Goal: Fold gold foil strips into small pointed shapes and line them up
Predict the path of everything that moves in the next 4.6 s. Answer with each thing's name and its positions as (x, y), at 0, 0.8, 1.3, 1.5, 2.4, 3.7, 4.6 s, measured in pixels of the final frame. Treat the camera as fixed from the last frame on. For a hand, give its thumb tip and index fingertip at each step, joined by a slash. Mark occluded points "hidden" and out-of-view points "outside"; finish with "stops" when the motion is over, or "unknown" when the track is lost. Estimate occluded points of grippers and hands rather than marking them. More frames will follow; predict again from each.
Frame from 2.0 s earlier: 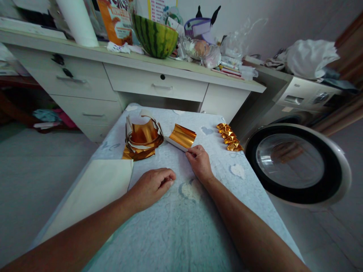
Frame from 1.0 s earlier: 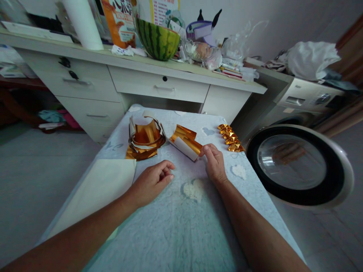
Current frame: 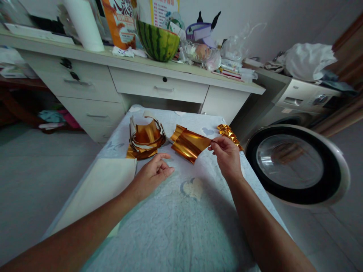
gold foil sheet with white backing: (192, 146) (182, 161) (183, 170) (178, 175) (180, 170) (183, 178) (183, 178)
left hand: (173, 168)/(171, 159) (167, 164)/(169, 162) (170, 165)/(170, 166) (169, 171)/(170, 157) (175, 177)/(174, 169) (174, 173)/(170, 179) (174, 173)/(171, 178)
right hand: (211, 143)/(212, 144) (208, 156)/(210, 157) (199, 166)/(196, 172) (192, 169)/(192, 173) (189, 167)/(191, 159) (191, 165)/(193, 168) (193, 164)/(194, 169)

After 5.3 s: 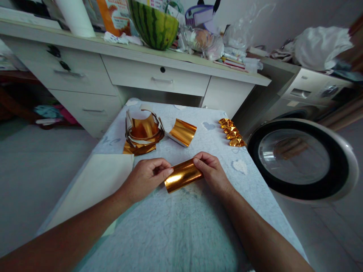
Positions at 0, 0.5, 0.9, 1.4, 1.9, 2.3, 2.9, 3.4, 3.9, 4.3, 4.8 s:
left hand: (174, 170)/(171, 175) (172, 169)/(170, 175) (170, 171)/(168, 177) (169, 170)/(166, 176) (169, 171)/(168, 169) (172, 174)/(178, 179) (180, 186)/(185, 179) (176, 191)/(186, 188) (163, 205)/(175, 193) (163, 208)/(173, 196) (157, 206)/(169, 196)
right hand: (193, 160)/(194, 166) (191, 160)/(192, 167) (190, 164)/(189, 170) (190, 165)/(189, 170) (190, 165)/(190, 166) (190, 165)/(190, 162) (189, 165)/(184, 169) (187, 172)/(184, 170) (174, 189)/(184, 171) (182, 187)/(185, 169) (195, 183)/(192, 162)

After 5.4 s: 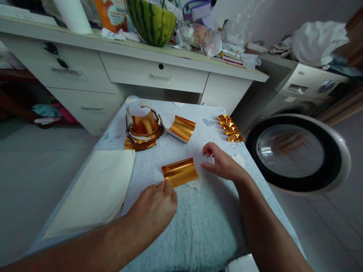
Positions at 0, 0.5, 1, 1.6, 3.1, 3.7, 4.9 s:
left hand: (162, 198)/(167, 198) (160, 201)/(165, 198) (178, 187)/(176, 187) (173, 178)/(174, 183) (171, 175)/(169, 179) stops
right hand: (204, 165)/(203, 155) (190, 183)/(185, 180) (189, 180)/(188, 181) (192, 174)/(190, 175) (191, 169)/(194, 172) (192, 169)/(195, 172) (174, 174)/(189, 169)

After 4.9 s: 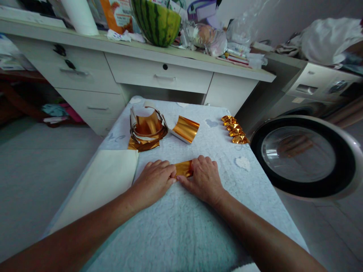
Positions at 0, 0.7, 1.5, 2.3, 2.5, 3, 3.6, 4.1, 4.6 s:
gold foil sheet with white backing: (183, 169) (184, 170) (185, 170) (184, 157) (183, 158) (182, 152) (187, 165) (186, 168) (185, 172)
left hand: (174, 178)/(173, 181) (173, 179)/(171, 182) (173, 178)/(172, 181) (181, 180)/(187, 166) (182, 180)/(186, 165) (181, 168)/(182, 164) (177, 164)/(179, 162) (173, 166)/(175, 166) (173, 173)/(176, 170)
right hand: (177, 175)/(192, 170) (189, 172)/(199, 163) (194, 169)/(196, 164) (195, 165)/(197, 167) (193, 169)/(191, 167) (187, 178)/(180, 163) (201, 158)/(200, 161) (197, 163)/(201, 159) (197, 166)/(195, 167)

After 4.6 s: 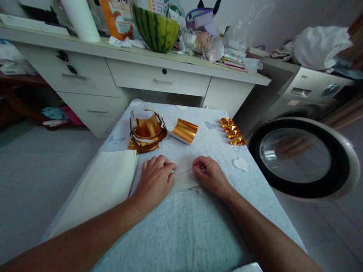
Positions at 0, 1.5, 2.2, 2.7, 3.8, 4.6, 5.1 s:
left hand: (172, 174)/(175, 171) (180, 177)/(182, 179) (173, 180)/(173, 171) (170, 174)/(172, 166) (171, 171)/(171, 164) (172, 172)/(169, 167) (171, 171)/(168, 167)
right hand: (196, 168)/(193, 168) (193, 180)/(189, 182) (191, 170)/(190, 173) (192, 170)/(192, 170) stops

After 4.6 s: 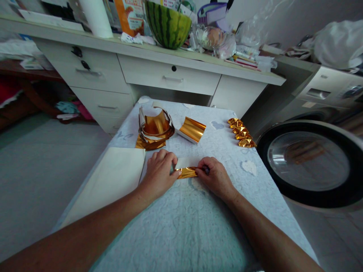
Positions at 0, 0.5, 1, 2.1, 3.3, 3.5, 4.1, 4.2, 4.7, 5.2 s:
left hand: (178, 170)/(175, 165) (178, 170)/(175, 166) (178, 168)/(175, 165) (177, 167)/(174, 164) (183, 175)/(185, 175) (178, 183)/(183, 181) (183, 195)/(181, 178) (182, 195)/(180, 178) (180, 195)/(181, 179) (179, 196)/(180, 179)
right hand: (199, 170)/(198, 171) (198, 169)/(198, 171) (199, 168)/(199, 170) (198, 167)/(198, 168) (198, 167)/(200, 159) (200, 166)/(201, 156) (193, 169)/(192, 171) (191, 170)/(192, 170) (188, 171)/(193, 169) (181, 172)/(192, 169)

